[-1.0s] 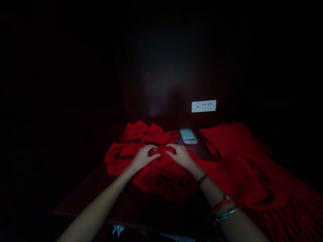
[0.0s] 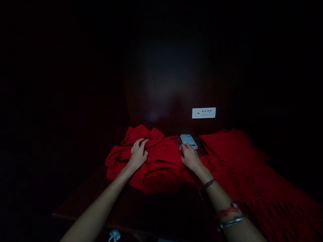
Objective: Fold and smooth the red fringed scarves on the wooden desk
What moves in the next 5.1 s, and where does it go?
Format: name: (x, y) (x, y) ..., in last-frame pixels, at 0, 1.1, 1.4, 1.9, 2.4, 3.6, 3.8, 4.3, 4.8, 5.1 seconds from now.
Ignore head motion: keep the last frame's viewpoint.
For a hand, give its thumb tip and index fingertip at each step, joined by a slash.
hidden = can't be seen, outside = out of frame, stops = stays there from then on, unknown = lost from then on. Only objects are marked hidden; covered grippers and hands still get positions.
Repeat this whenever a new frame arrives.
red fringed scarf: (161, 165) (161, 175) (162, 171) (160, 166) (161, 178) (160, 173) (161, 181) (161, 183) (162, 179) (162, 184)
left hand: (146, 151)/(147, 141) (164, 160)/(166, 161) (156, 152)/(157, 154) (134, 144)/(134, 143) (161, 160)/(164, 157) (142, 143)/(142, 145) (147, 157)/(151, 150) (160, 158)/(161, 158) (151, 155)/(155, 149) (162, 160)/(163, 155)
right hand: (185, 157)/(179, 151) (174, 158)/(174, 157) (182, 146)/(179, 150) (198, 146)/(196, 149) (173, 151)/(173, 147) (180, 147)/(180, 149) (181, 158)/(181, 159) (172, 157)/(172, 157) (180, 157)/(178, 151) (169, 155)/(171, 152)

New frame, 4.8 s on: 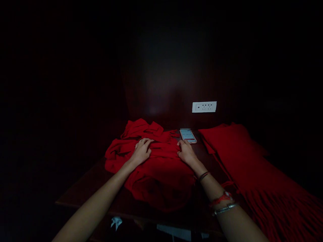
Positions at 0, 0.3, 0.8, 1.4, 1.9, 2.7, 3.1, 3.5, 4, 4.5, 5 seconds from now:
red fringed scarf: (160, 171) (161, 175) (161, 173) (161, 176) (161, 165) (162, 168) (159, 175) (173, 160) (169, 170) (183, 162) (181, 158)
left hand: (150, 148)/(154, 142) (161, 153)/(162, 148) (156, 144)/(156, 147) (161, 152)/(161, 147) (140, 135)/(141, 136) (147, 142)/(146, 140) (159, 149)/(163, 148) (156, 149)/(157, 149) (165, 139)/(168, 142) (166, 138)/(167, 141) (163, 146)/(166, 146)
right hand: (179, 151)/(176, 145) (168, 148)/(170, 145) (178, 142)/(176, 141) (169, 150)/(169, 141) (193, 138)/(193, 139) (202, 136)/(203, 134) (167, 154)/(162, 150) unknown

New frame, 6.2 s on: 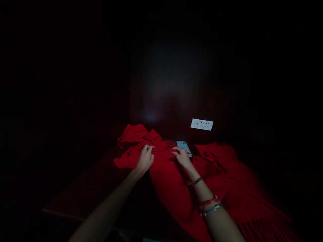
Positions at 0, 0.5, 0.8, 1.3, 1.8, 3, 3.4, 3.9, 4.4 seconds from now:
red fringed scarf: (172, 178) (181, 191) (180, 185) (179, 188) (177, 189) (173, 181) (174, 186) (172, 186) (171, 180)
left hand: (150, 154)/(154, 148) (167, 161)/(165, 156) (152, 157)/(154, 158) (162, 166)/(156, 173) (164, 160)/(161, 161) (145, 149)/(145, 149) (152, 161)/(156, 150) (167, 161)/(166, 159) (158, 159)/(158, 149)
right hand: (173, 152)/(170, 152) (173, 160)/(171, 158) (200, 148)/(197, 148) (187, 164)/(185, 160) (180, 154)/(178, 156) (200, 152)/(197, 150) (173, 161)/(174, 155) (173, 159)/(173, 157) (184, 155)/(185, 150)

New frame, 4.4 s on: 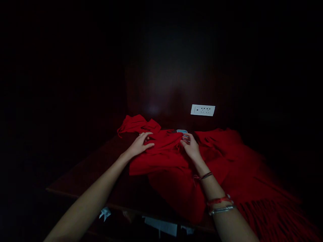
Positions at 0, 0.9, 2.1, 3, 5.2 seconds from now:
red fringed scarf: (168, 165) (169, 178) (165, 177) (164, 171) (150, 160)
left hand: (154, 144)/(154, 135) (155, 139)/(157, 138) (157, 157)/(161, 155) (151, 144)/(153, 142) (134, 145)/(132, 141)
right hand: (181, 140)/(183, 135) (160, 156)/(159, 151) (172, 153)/(170, 152) (187, 135)/(189, 134) (185, 152)/(183, 146)

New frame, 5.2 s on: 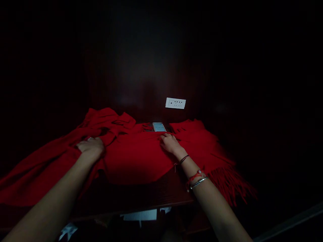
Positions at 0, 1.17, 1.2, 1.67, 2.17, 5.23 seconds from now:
red fringed scarf: (126, 156) (133, 150) (133, 150) (136, 157) (144, 140) (140, 125)
left hand: (104, 142)/(100, 139) (114, 144)/(114, 144) (115, 144)/(115, 143) (166, 138)/(166, 134) unknown
right hand: (162, 143)/(160, 137) (195, 122)/(193, 123) (195, 119)/(192, 121) (177, 119)/(179, 120) (201, 121)/(202, 123) (255, 89)/(253, 88)

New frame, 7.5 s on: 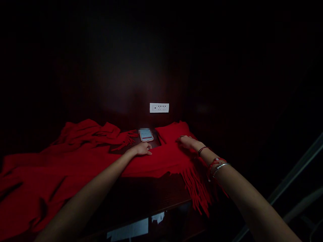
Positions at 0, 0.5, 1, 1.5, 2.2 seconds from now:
red fringed scarf: (103, 165) (115, 160) (102, 142) (113, 157) (101, 166)
left hand: (151, 153)/(150, 152) (130, 143)/(130, 142) (82, 120)/(82, 122) (103, 131)/(100, 135) (142, 173)/(155, 169)
right hand: (181, 145)/(179, 144) (195, 120)/(193, 122) (198, 111)/(197, 113) (187, 130)/(188, 134) (170, 165)/(166, 159)

